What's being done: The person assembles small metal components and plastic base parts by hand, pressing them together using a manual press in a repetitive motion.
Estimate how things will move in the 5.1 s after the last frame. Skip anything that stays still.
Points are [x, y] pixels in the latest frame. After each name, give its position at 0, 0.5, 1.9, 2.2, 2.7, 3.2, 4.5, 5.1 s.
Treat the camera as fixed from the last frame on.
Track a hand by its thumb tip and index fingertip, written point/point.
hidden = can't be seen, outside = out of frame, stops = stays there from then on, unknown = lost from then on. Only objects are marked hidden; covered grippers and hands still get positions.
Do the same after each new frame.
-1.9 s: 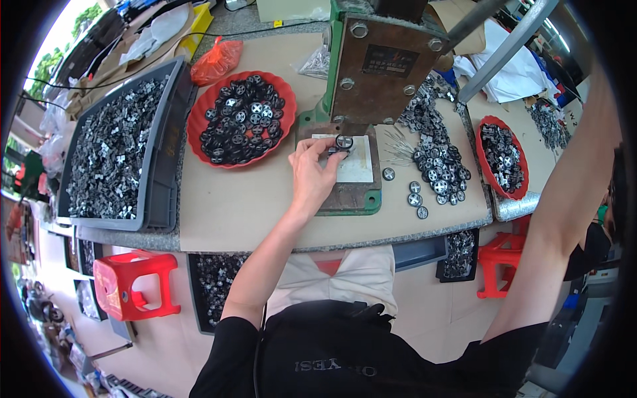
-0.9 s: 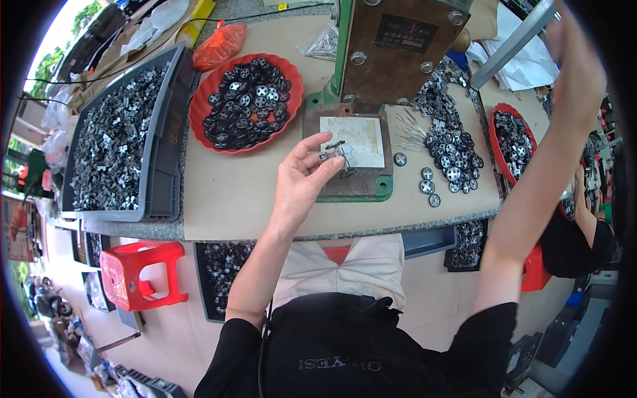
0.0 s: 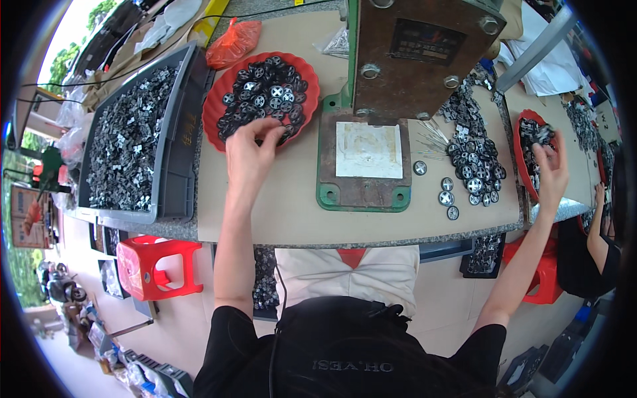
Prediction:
thin metal axle: hidden hidden [358, 217] [361, 205] [349, 203] [358, 201] [360, 220] [367, 224]
left hand: [283, 129]/[279, 123] [271, 121]/[264, 111] [337, 222]/[347, 200] [345, 219]/[353, 198] [354, 222]/[348, 194] [354, 235]/[355, 203] [347, 225]/[353, 200] [359, 237]/[362, 219]
right hand: [538, 149]/[550, 133] [441, 156]/[440, 152] [373, 229]/[366, 213] [365, 222]/[364, 211] [362, 218]/[360, 205] [362, 211]/[364, 200] [381, 231]/[371, 217] [380, 231]/[376, 226]

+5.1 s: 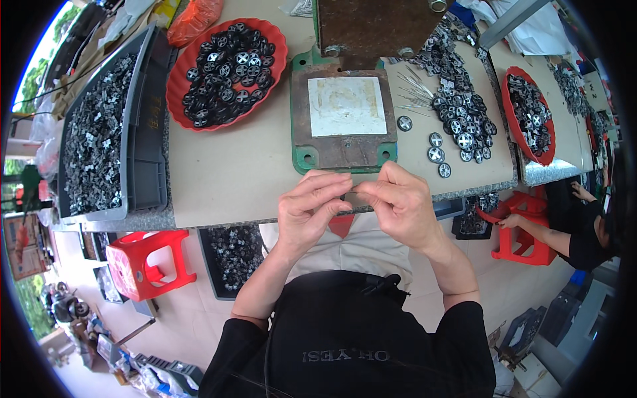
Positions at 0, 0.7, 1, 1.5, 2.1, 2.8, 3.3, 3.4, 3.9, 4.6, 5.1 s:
black and silver toy wheel: [339, 187] [343, 191] [342, 191] [343, 191] [353, 193] [352, 196] [354, 200] [359, 200] [353, 196] [357, 203] [350, 193]
thin metal axle: [353, 189] [363, 191] [360, 186] [361, 186] [373, 189] [371, 191] [369, 196] [368, 198] [363, 197] hidden hidden
small grey gearbox: hidden hidden hidden hidden [398, 176] [397, 176] [387, 183] [379, 186] [373, 188] [377, 193] [365, 194]
left hand: [346, 204]/[348, 184] [343, 202]/[344, 175] [339, 197]/[342, 174] [342, 197]/[347, 174] [357, 203]/[356, 181] [359, 207]/[357, 183] [361, 212]/[358, 183] [363, 213]/[360, 182] [357, 205]/[355, 176] [368, 212]/[365, 179] [356, 200]/[359, 180]
right hand: [369, 196]/[364, 190] [372, 196]/[370, 178] [418, 97]/[416, 85] [411, 59]/[408, 41] [390, 189]/[388, 157] [386, 190]/[390, 159] [376, 197]/[376, 171] [371, 200]/[370, 173] [368, 199]/[366, 172] [376, 207]/[371, 186] [379, 199]/[380, 182]

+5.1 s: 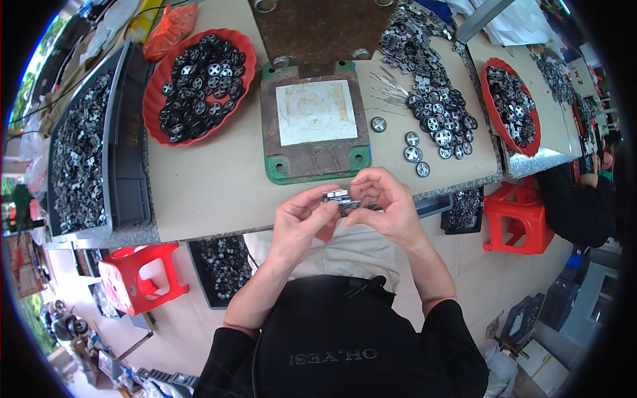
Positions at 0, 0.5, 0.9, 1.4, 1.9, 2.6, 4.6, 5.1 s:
black and silver toy wheel: [325, 199] [319, 194] [321, 196] [320, 196] [323, 195] hidden [317, 112] [288, 126]
small grey gearbox: [340, 200] [335, 194] [336, 192] [334, 193] [338, 190] [326, 165] [311, 105] [301, 139]
black and silver toy wheel: [378, 124] [381, 124] [362, 188] [357, 191] [359, 188] [329, 154] [314, 98] [308, 158]
left hand: [332, 206]/[334, 186] [322, 199]/[327, 182] [330, 201]/[329, 183] [330, 201]/[331, 184] [332, 201]/[330, 181] [330, 175]/[327, 157] [314, 112]/[301, 101] [296, 151]/[296, 131]
right hand: [355, 205]/[354, 187] [384, 133]/[381, 115] [365, 199]/[358, 173] [360, 202]/[352, 176] [356, 200]/[354, 177] [351, 168]/[349, 147] unknown

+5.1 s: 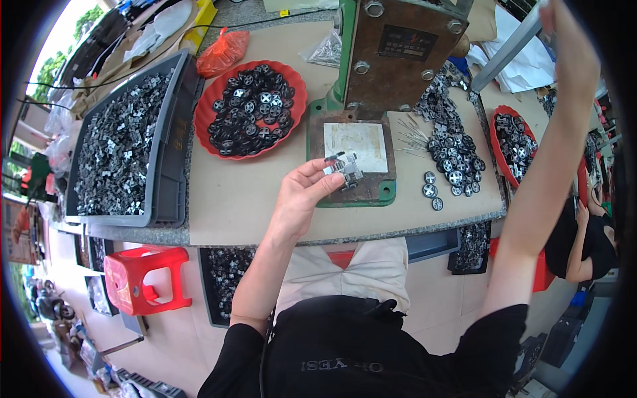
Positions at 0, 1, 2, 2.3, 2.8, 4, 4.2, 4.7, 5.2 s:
black and silver toy wheel: [334, 156] [489, 130] hidden hidden hidden hidden hidden hidden hidden
small grey gearbox: [344, 168] [496, 132] hidden hidden hidden hidden hidden hidden hidden
black and silver toy wheel: [350, 183] [503, 134] hidden hidden hidden hidden hidden hidden hidden
black and silver toy wheel: hidden hidden [299, 169] [336, 206] [343, 216] [349, 218] [350, 219] [351, 222] [353, 223]
thin metal axle: hidden hidden hidden [367, 202] [351, 214] [361, 219] [357, 219] [361, 220] [363, 220]
left hand: [340, 177]/[339, 162] [289, 138]/[281, 129] [289, 169]/[293, 156] [327, 207]/[330, 194] [337, 223]/[343, 202] [353, 233]/[357, 216] [355, 230]/[355, 210] [353, 230]/[350, 208] [355, 232]/[355, 210]

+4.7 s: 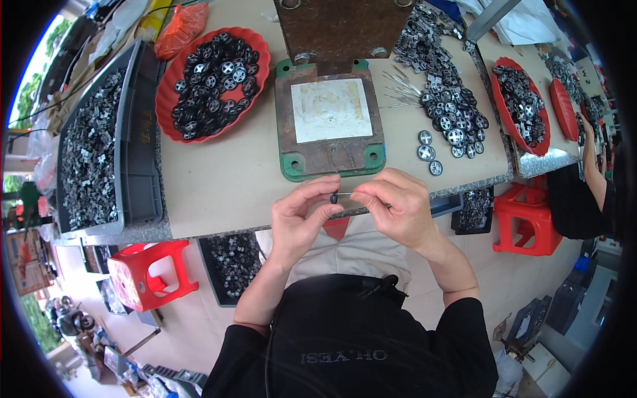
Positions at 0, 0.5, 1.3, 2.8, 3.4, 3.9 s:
black and silver toy wheel: [334, 197] [337, 198] hidden [327, 212] [334, 205] [339, 199]
thin metal axle: [345, 194] [348, 194] [343, 189] [361, 199] [353, 198] [352, 195]
left hand: [337, 206]/[331, 181] [339, 209]/[338, 184] [332, 198]/[335, 189] [345, 207]/[347, 198] [340, 206]/[343, 197] [347, 209]/[345, 188]
right hand: [357, 198]/[363, 190] [357, 200]/[365, 194] [431, 93]/[429, 87] [386, 176]/[377, 169] [369, 199]/[366, 180] [371, 195]/[371, 176]

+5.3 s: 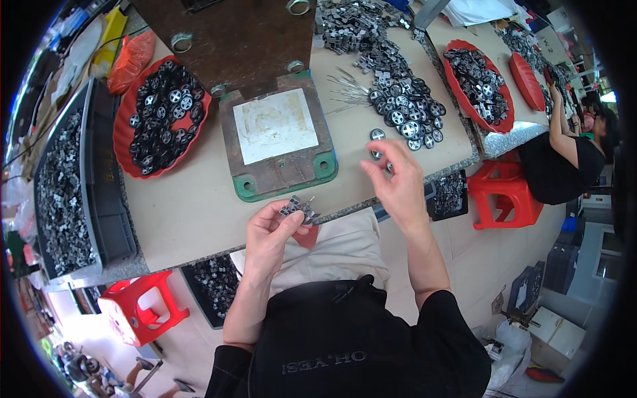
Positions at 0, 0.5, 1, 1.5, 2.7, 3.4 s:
black and silver toy wheel: hidden hidden hidden hidden [264, 152] [273, 123]
thin metal axle: [311, 201] [325, 202] [328, 203] [328, 202] hidden hidden
small grey gearbox: [300, 211] [310, 211] [315, 212] [315, 212] [268, 148] [268, 119]
black and silver toy wheel: [378, 152] [352, 169] [327, 198] [327, 198] [267, 139] [267, 111]
left hand: [296, 214]/[299, 200] [305, 218]/[307, 201] [313, 217]/[314, 202] [313, 218]/[316, 205] [278, 154]/[275, 140] [270, 125]/[266, 113]
right hand: [361, 171]/[364, 153] [357, 177]/[348, 161] [346, 194]/[323, 187] [339, 205]/[323, 189] [313, 174]/[308, 147] [414, 36]/[411, 15]

